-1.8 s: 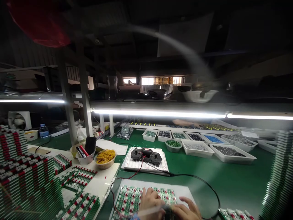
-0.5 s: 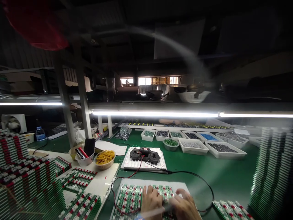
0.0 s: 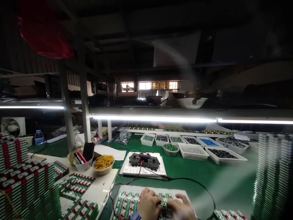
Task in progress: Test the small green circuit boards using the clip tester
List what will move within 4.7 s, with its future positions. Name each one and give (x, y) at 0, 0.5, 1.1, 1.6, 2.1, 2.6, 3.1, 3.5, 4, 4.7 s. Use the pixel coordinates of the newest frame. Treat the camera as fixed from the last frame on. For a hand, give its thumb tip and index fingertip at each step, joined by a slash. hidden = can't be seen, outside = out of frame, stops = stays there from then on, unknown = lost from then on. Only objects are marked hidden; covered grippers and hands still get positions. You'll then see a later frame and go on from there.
small black clip tester with wires: (164, 205) (163, 206) (164, 206) (163, 200) (163, 200) (162, 200) (162, 200) (162, 196) stops
left hand: (160, 207)/(162, 204) (160, 210)/(162, 207) (160, 209)/(162, 206) (160, 201)/(162, 200) (159, 201)/(161, 199) (159, 200)/(161, 199) (159, 200)/(161, 200) (158, 197)/(161, 196) (158, 194)/(160, 193) (158, 194)/(160, 196)

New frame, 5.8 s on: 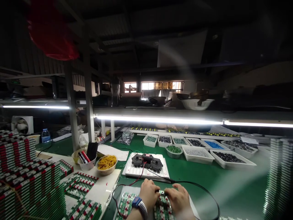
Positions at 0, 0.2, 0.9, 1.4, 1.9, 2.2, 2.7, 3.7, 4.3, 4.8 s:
small black clip tester with wires: (162, 193) (158, 194) (157, 197) (157, 198) (157, 197) (158, 195) (158, 201) stops
left hand: (159, 194)/(161, 191) (154, 194)/(156, 192) (153, 197)/(156, 196) (154, 197)/(156, 196) (154, 196)/(156, 197) (153, 196)/(156, 195) (154, 203)/(157, 200) stops
right hand: (171, 195)/(164, 195) (166, 195)/(160, 195) (164, 197)/(160, 198) (165, 199)/(159, 199) (165, 198)/(161, 201) (166, 196)/(160, 197) (166, 202)/(160, 203) stops

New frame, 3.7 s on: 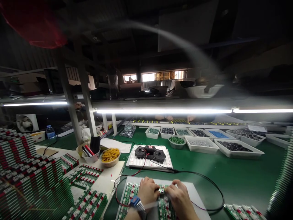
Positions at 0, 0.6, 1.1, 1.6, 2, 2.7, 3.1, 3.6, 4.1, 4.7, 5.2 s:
small black clip tester with wires: (162, 191) (162, 191) (162, 191) (163, 196) stops
left hand: (159, 192)/(161, 190) (159, 192)/(161, 191) (159, 192)/(161, 189) (159, 198)/(162, 195) (159, 201)/(161, 198) (159, 199)/(163, 199) (159, 199)/(163, 199) (159, 198)/(163, 199) (160, 200)/(162, 196) (159, 201)/(162, 196) (156, 200)/(161, 197)
right hand: (170, 192)/(165, 195) (169, 190)/(164, 192) (170, 191)/(164, 193) (172, 196)/(165, 195) (171, 200)/(167, 201) (171, 202)/(165, 199) (171, 201)/(165, 198) (170, 201)/(165, 199) (171, 196)/(165, 197) (170, 197)/(166, 195) (175, 199)/(167, 201)

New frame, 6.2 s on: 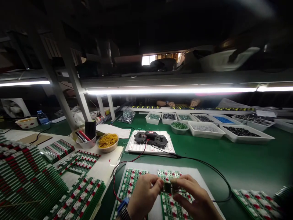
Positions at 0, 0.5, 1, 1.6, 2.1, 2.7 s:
small black clip tester with wires: (168, 187) (168, 187) (170, 188) (170, 188) (171, 198) (169, 199)
left hand: (162, 179)/(162, 195) (162, 178)/(162, 194) (163, 181)/(166, 189) (163, 182)/(167, 187) (166, 198)/(171, 192) (163, 202)/(168, 196)
right hand: (175, 193)/(171, 182) (174, 192)/(170, 182) (175, 189)/(172, 188) (175, 187)/(172, 185) (179, 200)/(175, 200) (179, 201)/(173, 201)

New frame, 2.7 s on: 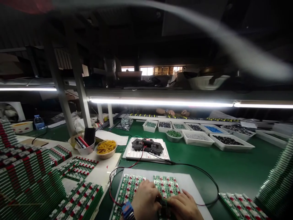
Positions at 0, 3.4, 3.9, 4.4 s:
small black clip tester with wires: (164, 203) hidden hidden (164, 213)
left hand: (158, 206)/(162, 200) (162, 211)/(162, 209) unknown

